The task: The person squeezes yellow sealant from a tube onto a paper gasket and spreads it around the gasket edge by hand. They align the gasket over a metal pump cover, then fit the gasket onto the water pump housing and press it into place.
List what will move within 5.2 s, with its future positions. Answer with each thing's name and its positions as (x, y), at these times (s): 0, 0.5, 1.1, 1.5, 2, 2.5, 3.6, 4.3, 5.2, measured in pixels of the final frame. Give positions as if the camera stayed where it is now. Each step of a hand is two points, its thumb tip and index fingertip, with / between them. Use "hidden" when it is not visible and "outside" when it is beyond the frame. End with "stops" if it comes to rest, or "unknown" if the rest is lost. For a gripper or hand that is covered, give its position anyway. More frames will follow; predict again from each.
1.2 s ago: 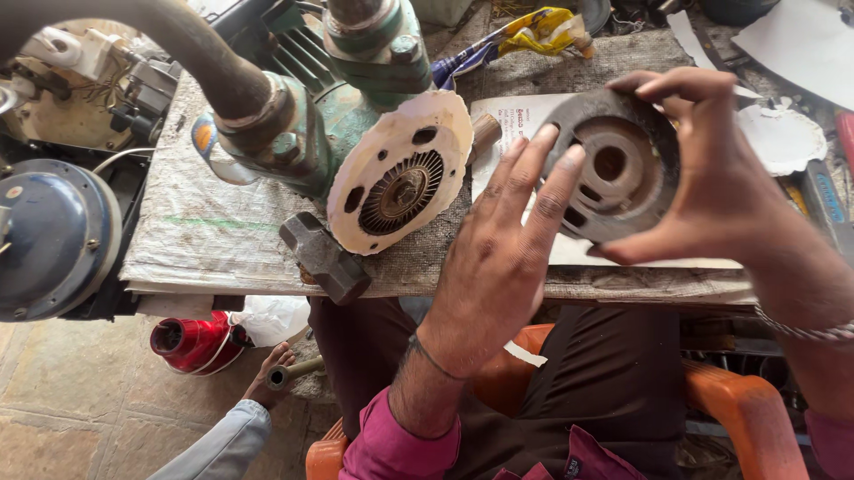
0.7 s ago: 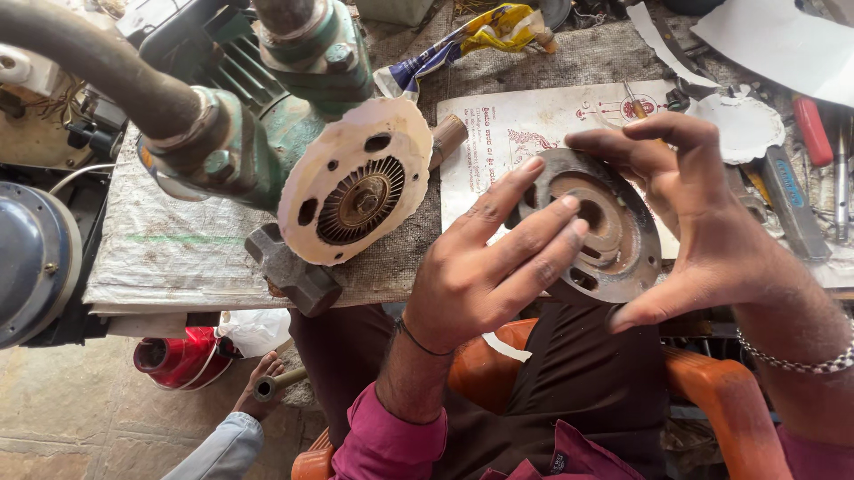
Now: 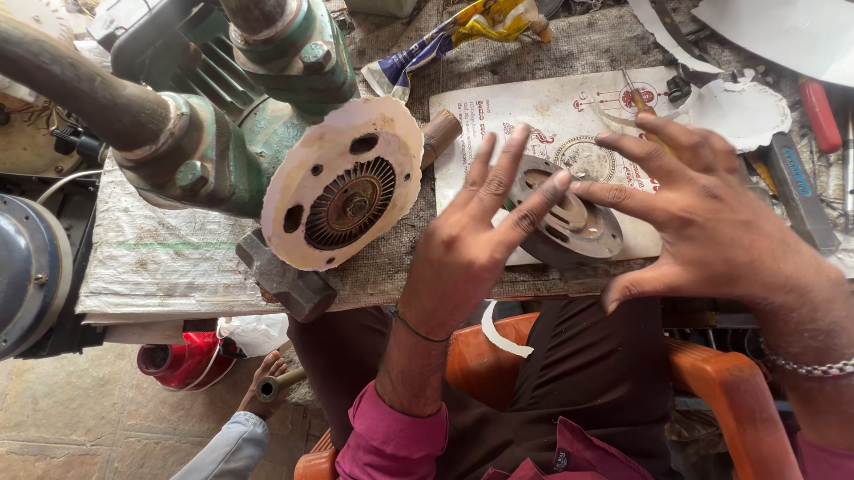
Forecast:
left hand: (522, 218)/(570, 175) (477, 233)/(488, 128) (526, 279)/(482, 135) (528, 279)/(485, 136) (533, 280)/(488, 139) (533, 274)/(477, 135) (539, 274)/(469, 133) (544, 276)/(474, 134) (541, 266)/(473, 129)
right hand: (610, 316)/(585, 190) (621, 339)/(618, 205) (583, 367)/(603, 240) (564, 368)/(588, 250) (535, 378)/(545, 264) (523, 351)/(505, 227) (596, 358)/(622, 222) (588, 406)/(596, 247) (534, 344)/(506, 228)

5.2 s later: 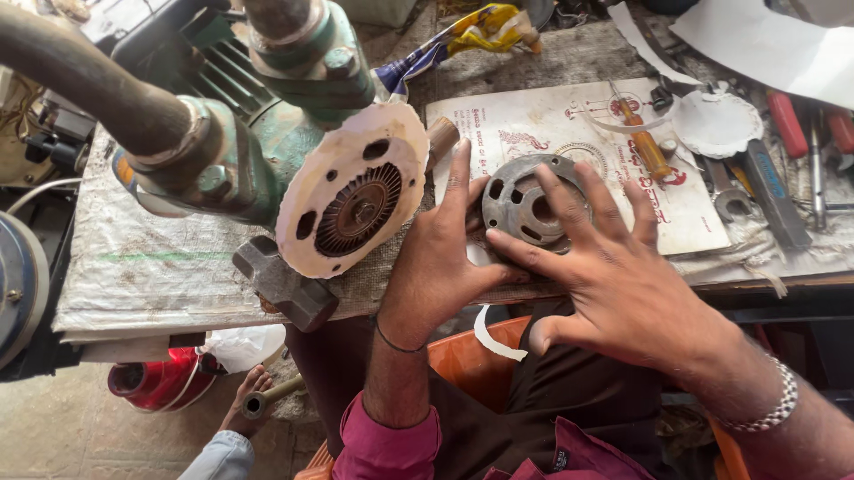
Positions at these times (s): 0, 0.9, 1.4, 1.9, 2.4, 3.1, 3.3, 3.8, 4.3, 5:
left hand: (528, 271)/(459, 138) (528, 270)/(459, 135) (529, 269)/(457, 133) (533, 275)/(459, 137) (526, 273)/(456, 137) (531, 275)/(460, 137) (530, 274)/(459, 137) (525, 275)/(459, 138) (524, 277)/(459, 140) (503, 281)/(475, 173)
right hand: (524, 348)/(493, 234) (522, 264)/(501, 165) (532, 248)/(517, 160) (587, 391)/(581, 245) (593, 359)/(581, 243) (601, 329)/(582, 237) (609, 290)/(610, 196) (703, 224)/(619, 180) (689, 210)/(603, 174) outside

